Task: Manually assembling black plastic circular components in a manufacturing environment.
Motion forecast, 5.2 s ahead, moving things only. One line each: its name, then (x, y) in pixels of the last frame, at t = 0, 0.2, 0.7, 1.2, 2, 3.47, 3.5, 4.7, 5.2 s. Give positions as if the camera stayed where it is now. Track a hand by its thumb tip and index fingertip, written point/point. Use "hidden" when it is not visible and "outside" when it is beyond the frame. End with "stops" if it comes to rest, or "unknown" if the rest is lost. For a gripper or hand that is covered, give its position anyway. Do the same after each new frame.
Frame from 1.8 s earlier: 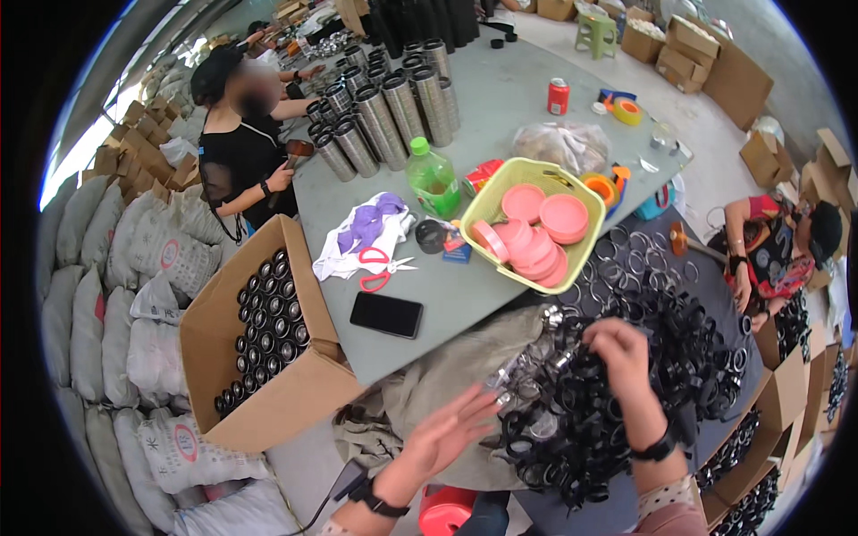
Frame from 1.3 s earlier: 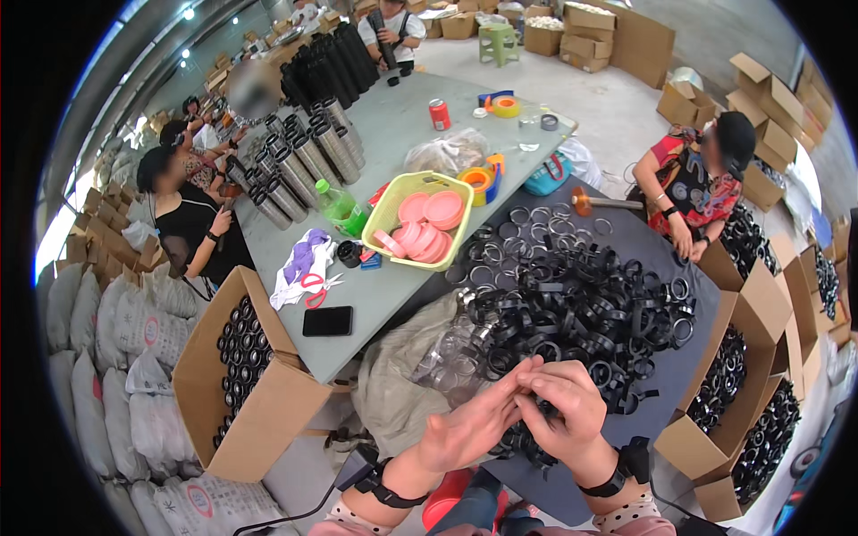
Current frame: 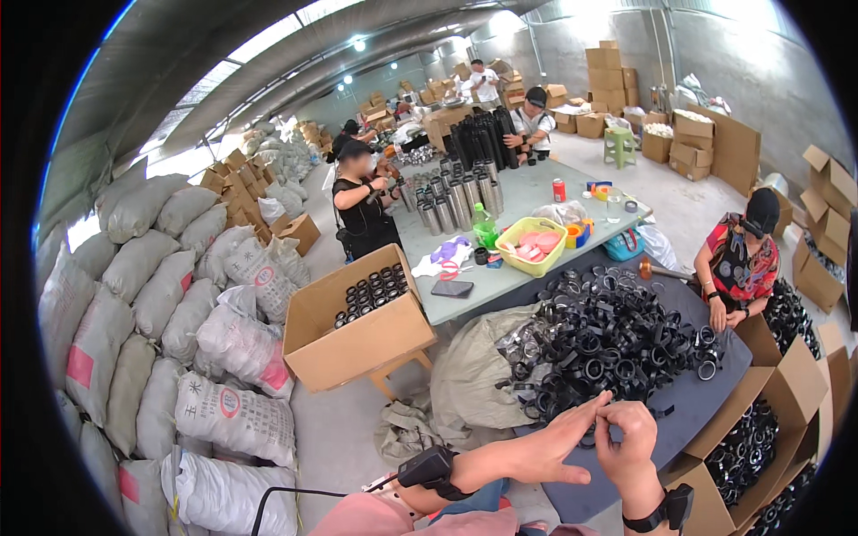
left hand: (587, 485)/(602, 392) (563, 458)/(579, 384) (528, 379)/(543, 359) (553, 417)/(572, 405) (475, 457)/(538, 448) (533, 457)/(552, 444) (533, 457)/(551, 445) (543, 452)/(555, 449) (557, 462)/(570, 463)
right hand: (600, 415)/(609, 415) (577, 405)/(582, 404) (541, 372)/(543, 358) (565, 412)/(568, 405) (528, 453)/(528, 463) (497, 487)/(493, 480) (500, 485)/(497, 479) outside outside

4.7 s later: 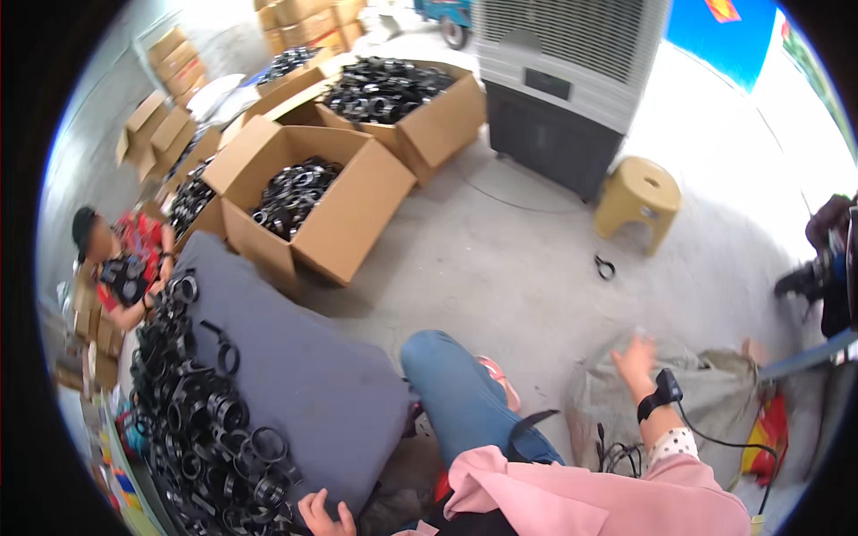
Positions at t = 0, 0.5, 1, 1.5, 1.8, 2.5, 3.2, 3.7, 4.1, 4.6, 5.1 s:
gray-green woven sack: (657, 402) (650, 399) (638, 372) (460, 282) (387, 267) stops
black plastic ring with strap: (606, 269) (606, 269) (606, 269) (606, 269) (606, 269) (606, 269) (570, 256) (568, 259) (485, 225) (326, 345) (234, 481)
left hand: (340, 503)/(321, 491) (336, 477)/(323, 460) (363, 455)/(354, 438) (340, 471)/(327, 455) (338, 449)/(321, 431) (338, 357)/(336, 345) (330, 353)/(330, 345) (336, 355)/(335, 345) (342, 380)/(337, 361) (331, 431)/(287, 408) (317, 467)/(228, 451)
right hand: (610, 364)/(631, 347) (641, 417)/(655, 412) (530, 316)/(537, 322) (315, 265)/(325, 266) (295, 321)/(301, 312) (597, 303)/(601, 298) (565, 275)/(565, 270) (559, 275)/(561, 270) (501, 252)/(513, 242) (395, 354)/(400, 315) (309, 453)/(299, 416)

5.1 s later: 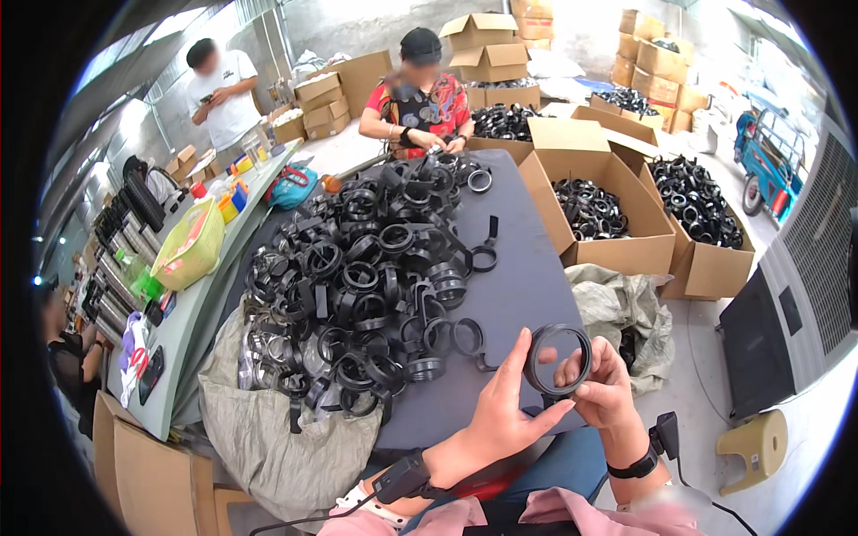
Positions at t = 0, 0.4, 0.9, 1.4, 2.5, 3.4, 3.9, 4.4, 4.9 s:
black plastic ring with strap: (558, 360) (487, 344) (426, 364) (481, 384) (436, 392) (345, 444) (451, 430) (496, 411) (482, 400)
silver metal ring: hidden hidden hidden hidden hidden hidden (425, 314) (544, 340) (543, 388)
left hand: (565, 405)/(521, 329) (506, 379)/(454, 325) (400, 338)/(450, 340) (500, 394)/(483, 326) (481, 421)/(420, 369) (371, 470)/(339, 435) (456, 457)/(441, 404) (488, 433)/(478, 406) (475, 421)/(459, 404)
right hand: (580, 392)/(595, 365) (538, 346)/(522, 314) (440, 409)/(431, 377) (493, 363)/(477, 347) (459, 396)/(447, 355) (287, 327)/(286, 327) (414, 299)/(406, 296) (551, 324)/(542, 324) (537, 376)/(532, 365)

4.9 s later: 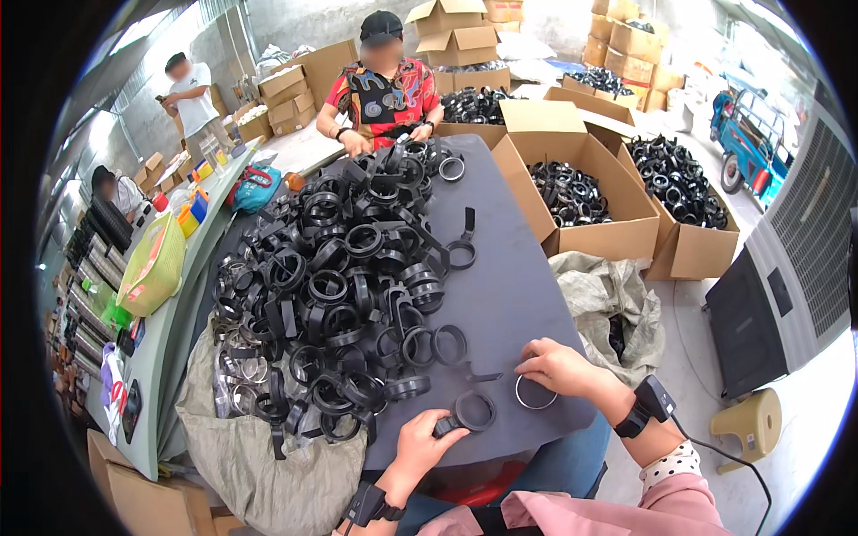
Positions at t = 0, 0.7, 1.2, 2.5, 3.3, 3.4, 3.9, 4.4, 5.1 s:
black plastic ring with strap: (473, 410) (478, 410) (474, 411) (468, 413) (484, 257) (502, 262) stops
silver metal ring: (536, 390) (515, 403) (511, 403) (472, 408) (490, 255) (506, 260) stops
black plastic ring with strap: (408, 387) (408, 387) (408, 387) (408, 387) (484, 365) (480, 384) (479, 430) (473, 429) (449, 435)
left hand: (468, 431)/(449, 414) (473, 437)/(450, 416) (470, 436)/(446, 415) (478, 435)/(460, 417) (466, 372)/(464, 361) (464, 392)/(462, 382) (452, 434)/(449, 410) (459, 438)/(455, 421) (387, 417)/(362, 398)
right hand: (529, 379)/(523, 367) (510, 418)/(518, 373) (515, 411)/(504, 374) (473, 422)/(469, 387) (490, 282)/(491, 264) (470, 296)/(467, 283) (274, 376)/(275, 374) (269, 388)/(273, 368) (410, 367)/(387, 360)

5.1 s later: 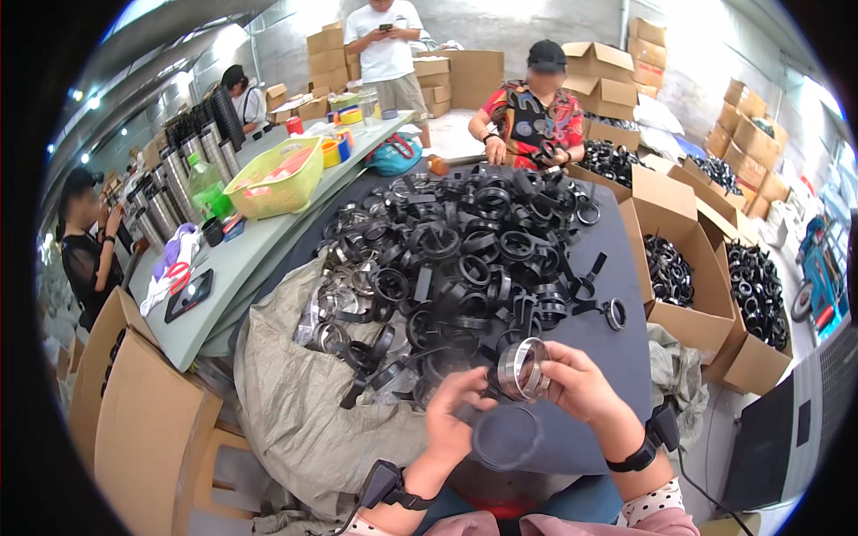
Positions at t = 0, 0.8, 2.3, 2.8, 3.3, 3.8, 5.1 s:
black plastic ring with strap: (507, 435) (507, 435) (562, 426) (557, 428) (556, 421) (596, 334) (618, 340)
silver metal ring: (528, 368) (583, 363) (598, 401) (564, 423) (563, 421) (603, 334) (624, 339)
silver metal ring: (517, 370) (527, 398) (556, 382) (556, 382) (556, 382) hidden (598, 357)
silver metal ring: (511, 373) (520, 403) (555, 386) (555, 386) (555, 386) hidden (518, 407)
left hand: (494, 405)/(482, 380) (498, 425)/(515, 411) (542, 425)/(541, 422) (541, 425)/(541, 426) (545, 422)/(543, 414) (572, 390)/(568, 349) (527, 426)/(519, 413)
right hand: (541, 366)/(519, 354) (593, 363)/(589, 350) (583, 418)/(595, 382) (549, 447)/(562, 406) (556, 439)/(571, 400) (595, 341)/(607, 320) (628, 372)/(624, 341)

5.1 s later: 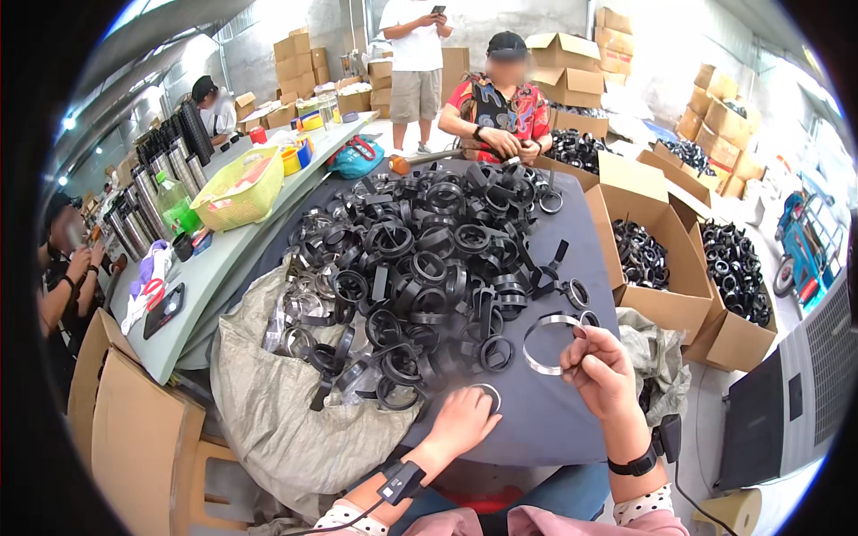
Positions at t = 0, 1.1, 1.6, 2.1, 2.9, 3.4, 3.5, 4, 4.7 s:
silver metal ring: (554, 344) (560, 390) (565, 391) (557, 389) (553, 402) (533, 421) (532, 422) (533, 422) hidden
black plastic ring with strap: hidden hidden (299, 352) (388, 387) (534, 422) (528, 422) (527, 423) (527, 423) (544, 340)
left hand: (495, 419)/(486, 406) (330, 331)/(312, 331) (320, 381)/(309, 383) (322, 305)/(308, 316) (524, 439)/(516, 427) (524, 437)/(513, 431) (525, 438)/(513, 433) (527, 438)/(514, 433) (477, 408)/(472, 394)
right hand: (585, 358)/(579, 327) (551, 410)/(552, 377) (551, 409)/(562, 372) (546, 406)/(558, 371) (560, 404)/(558, 374) (534, 436)/(531, 396) (532, 438)/(529, 398) (530, 435)/(528, 397) (544, 359)/(542, 338)

